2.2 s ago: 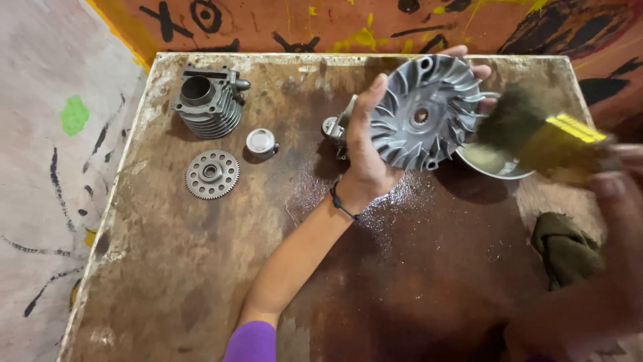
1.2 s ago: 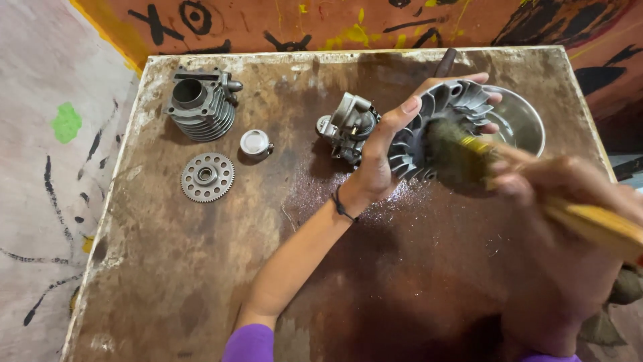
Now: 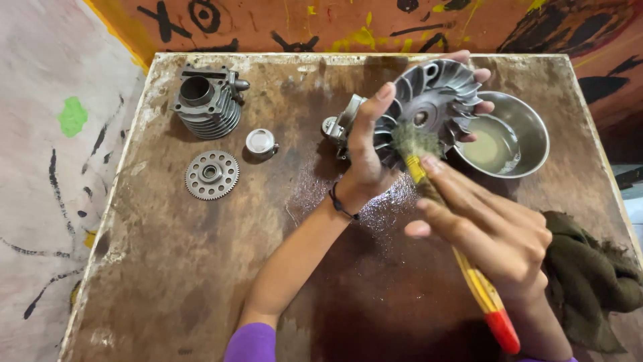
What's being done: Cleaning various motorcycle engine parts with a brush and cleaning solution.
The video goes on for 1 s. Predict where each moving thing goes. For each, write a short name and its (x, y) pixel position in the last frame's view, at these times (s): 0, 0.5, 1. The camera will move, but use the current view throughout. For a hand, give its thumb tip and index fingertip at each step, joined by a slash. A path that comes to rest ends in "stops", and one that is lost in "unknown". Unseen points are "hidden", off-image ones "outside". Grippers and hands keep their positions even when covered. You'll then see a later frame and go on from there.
finned metal pulley disc: (426, 114) (385, 88) (384, 89)
wooden paintbrush with red tip: (454, 236) (513, 229) (526, 220)
left hand: (386, 89)/(459, 64) (324, 71)/(387, 47) (323, 75)/(381, 53)
right hand: (418, 207)/(439, 185) (451, 204)/(470, 191) (477, 190)/(485, 193)

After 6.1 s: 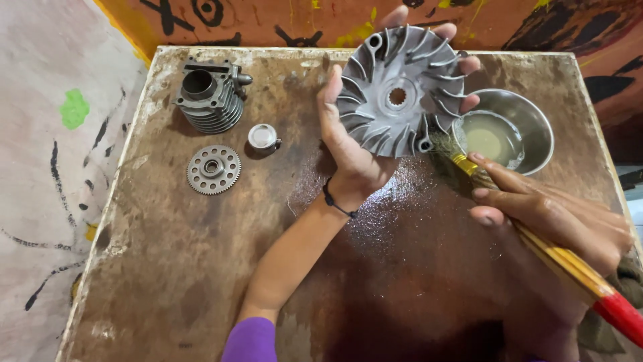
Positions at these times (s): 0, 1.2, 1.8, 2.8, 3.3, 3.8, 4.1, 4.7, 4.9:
finned metal pulley disc: (400, 93) (398, 94) (398, 94) (399, 94) (398, 94) (401, 97) (403, 97) (418, 107) (425, 113)
wooden paintbrush with red tip: (532, 233) (534, 240) (533, 239) (536, 245) (535, 251) (530, 265) (534, 258) (513, 252) (521, 262)
left hand: (330, 74)/(388, 47) (327, 82)/(380, 59) (325, 82)/(379, 66) (327, 77)/(390, 48) (329, 69)/(393, 38) (352, 94)/(384, 59) (335, 79)/(392, 62) (356, 81)/(430, 38) (365, 84)/(439, 49)
right hand: (549, 182)/(543, 167) (494, 194)/(489, 172) (473, 216)/(472, 197) (473, 212)/(486, 200) (485, 220)/(496, 205) (465, 265)/(467, 234) (467, 240)/(482, 217) (483, 226)/(499, 197) (465, 274)/(466, 228)

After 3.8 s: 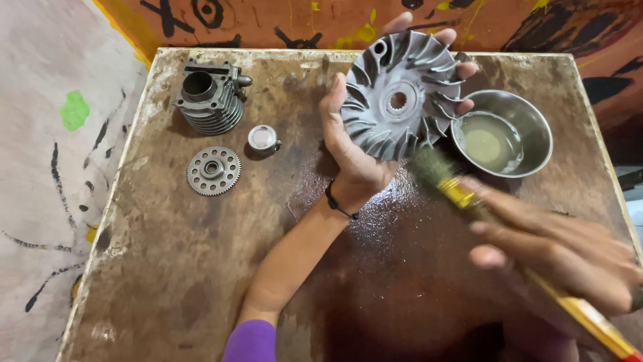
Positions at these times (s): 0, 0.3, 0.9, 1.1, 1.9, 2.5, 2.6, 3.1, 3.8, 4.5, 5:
finned metal pulley disc: (401, 97) (403, 96) (417, 106) (424, 112) (447, 121) (443, 119) (444, 120) (437, 115) (427, 110) (450, 126) (454, 128)
wooden paintbrush with red tip: (527, 259) (531, 253) (511, 247) (518, 258) (537, 212) (547, 191) (553, 182) (551, 187) (539, 214) (547, 211) (554, 200)
left hand: (352, 93)/(383, 59) (336, 79)/(392, 62) (357, 80)/(429, 38) (365, 84)/(438, 50) (400, 87)/(478, 65) (397, 82)/(471, 68) (398, 81)/(471, 69) (389, 72)/(462, 58) (378, 70)/(444, 51) (408, 87)/(481, 76) (415, 90)/(486, 81)
right hand: (464, 261)/(465, 230) (466, 236)/(480, 214) (481, 222)/(497, 193) (464, 270)/(465, 225) (505, 204)/(507, 198) (524, 186)/(519, 181) (535, 178)/(532, 174) (527, 188)/(524, 176) (500, 236)/(495, 204) (517, 214)/(506, 184) (538, 227)/(535, 186)

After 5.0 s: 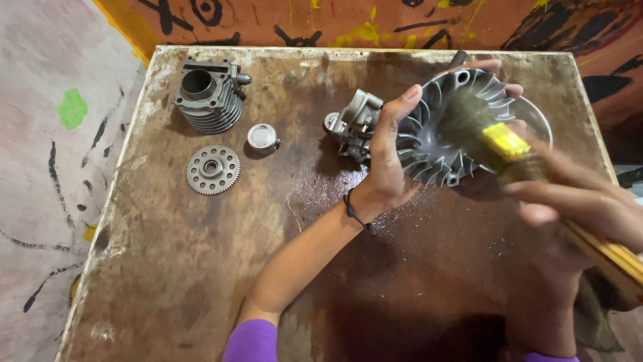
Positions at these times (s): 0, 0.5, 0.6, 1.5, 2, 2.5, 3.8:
finned metal pulley disc: (453, 127) (455, 131) (455, 131) (464, 139) (455, 129) (443, 126) (379, 82)
wooden paintbrush with red tip: (553, 199) (541, 215) (547, 199) (546, 211) (523, 208) (582, 185) (604, 116)
left hand: (414, 88)/(486, 79) (407, 79)/(489, 83) (403, 77)/(490, 82) (424, 96)/(475, 100) (417, 87)/(474, 90) (392, 92)/(453, 85) (320, 61)/(390, 45)
right hand: (536, 226)/(534, 185) (525, 235)/(515, 198) (514, 216)/(513, 190) (508, 219)/(513, 196) (471, 205)/(483, 193) (566, 192)/(550, 172) (625, 104)/(612, 115)

